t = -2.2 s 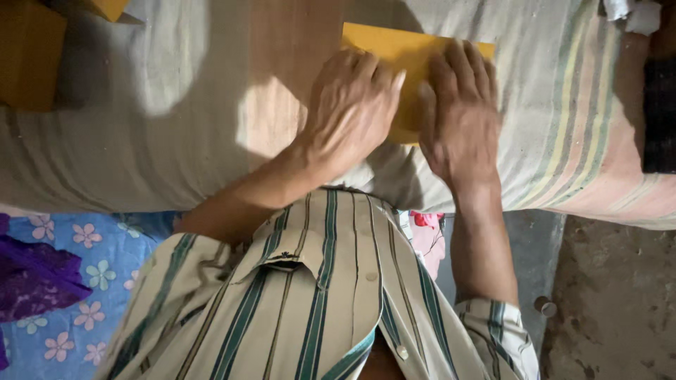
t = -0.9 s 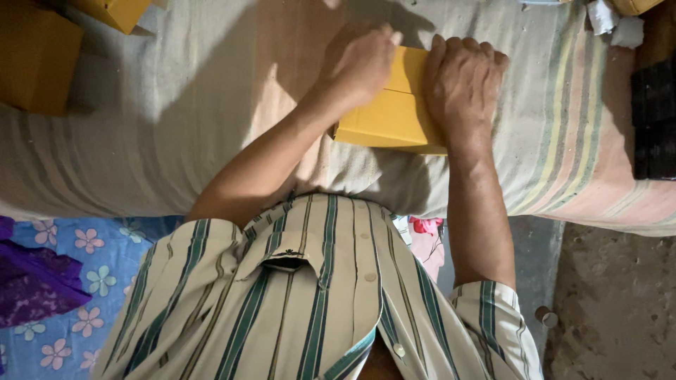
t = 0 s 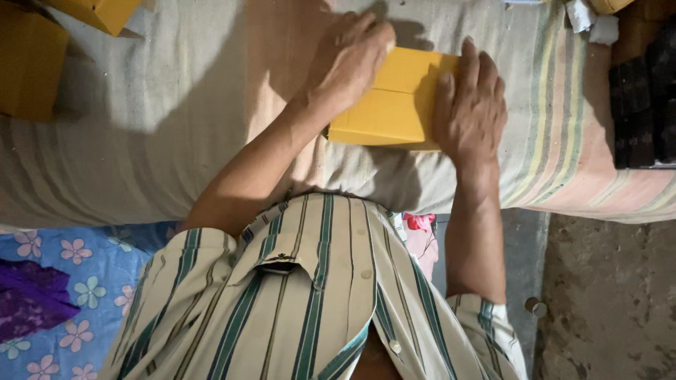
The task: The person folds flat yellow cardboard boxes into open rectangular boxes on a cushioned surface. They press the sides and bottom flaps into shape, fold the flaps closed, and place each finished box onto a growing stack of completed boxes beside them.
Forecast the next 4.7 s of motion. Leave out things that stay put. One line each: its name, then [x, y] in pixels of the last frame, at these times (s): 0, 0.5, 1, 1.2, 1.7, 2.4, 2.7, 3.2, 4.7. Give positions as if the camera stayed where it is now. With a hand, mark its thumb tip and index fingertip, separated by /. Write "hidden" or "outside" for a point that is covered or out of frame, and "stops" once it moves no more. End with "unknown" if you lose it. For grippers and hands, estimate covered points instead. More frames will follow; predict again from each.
left hand: [391, 42]/[385, 37] [370, 114]/[382, 67] [396, 129]/[371, 71] [377, 103]/[360, 58] [373, 63]/[351, 15] [370, 57]/[352, 5] [366, 36]/outside [363, 30]/outside [374, 105]/[359, 54]
right hand: [449, 72]/[470, 55] [373, 127]/[399, 72] [398, 122]/[438, 75] [422, 107]/[453, 68] [417, 71]/[451, 31] [426, 64]/[470, 23] [426, 48]/[462, 10] [430, 40]/[453, 8] [401, 102]/[435, 62]

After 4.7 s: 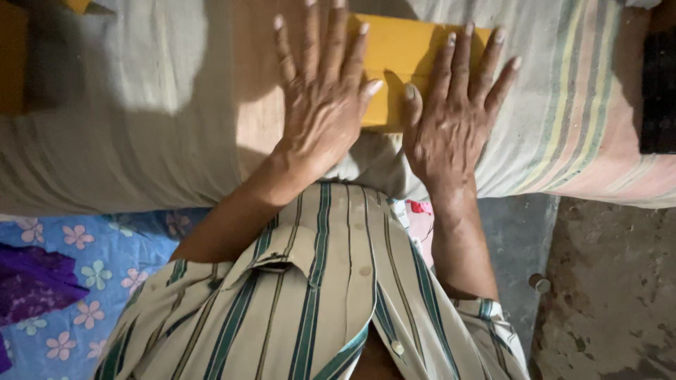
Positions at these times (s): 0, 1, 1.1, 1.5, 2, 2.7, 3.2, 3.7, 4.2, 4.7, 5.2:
yellow cardboard box: [413, 74] [407, 76] [407, 76] [406, 76] [408, 77] [405, 79] [403, 77] stops
left hand: [378, 82]/[362, 23] [386, 48]/[350, 6] [375, 37]/[352, 5] [371, 28]/[352, 9] [383, 32]/[350, 4] [380, 78]/[334, 16] [390, 80]/[357, 18] [382, 80]/[342, 15] [399, 78]/[372, 21] unknown
right hand: [409, 79]/[449, 31] [417, 37]/[463, 34] [437, 27]/[466, 33] [443, 25]/[470, 32] [419, 42]/[465, 22] [416, 63]/[481, 22] [400, 70]/[471, 24] [407, 76]/[464, 36] [427, 66]/[469, 29] [405, 36]/outside [412, 22]/[414, 18]

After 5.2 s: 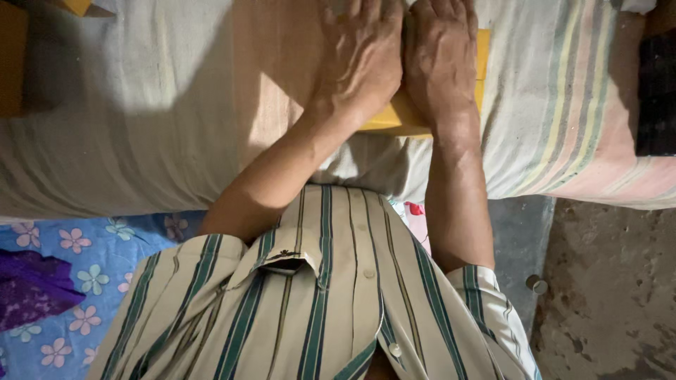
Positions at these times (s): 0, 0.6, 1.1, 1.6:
left hand: [388, 38]/[390, 8] [376, 6]/outside [356, 17]/outside [351, 25]/outside
right hand: [420, 25]/[421, 20] [444, 13]/[446, 15] [459, 28]/outside [455, 38]/outside

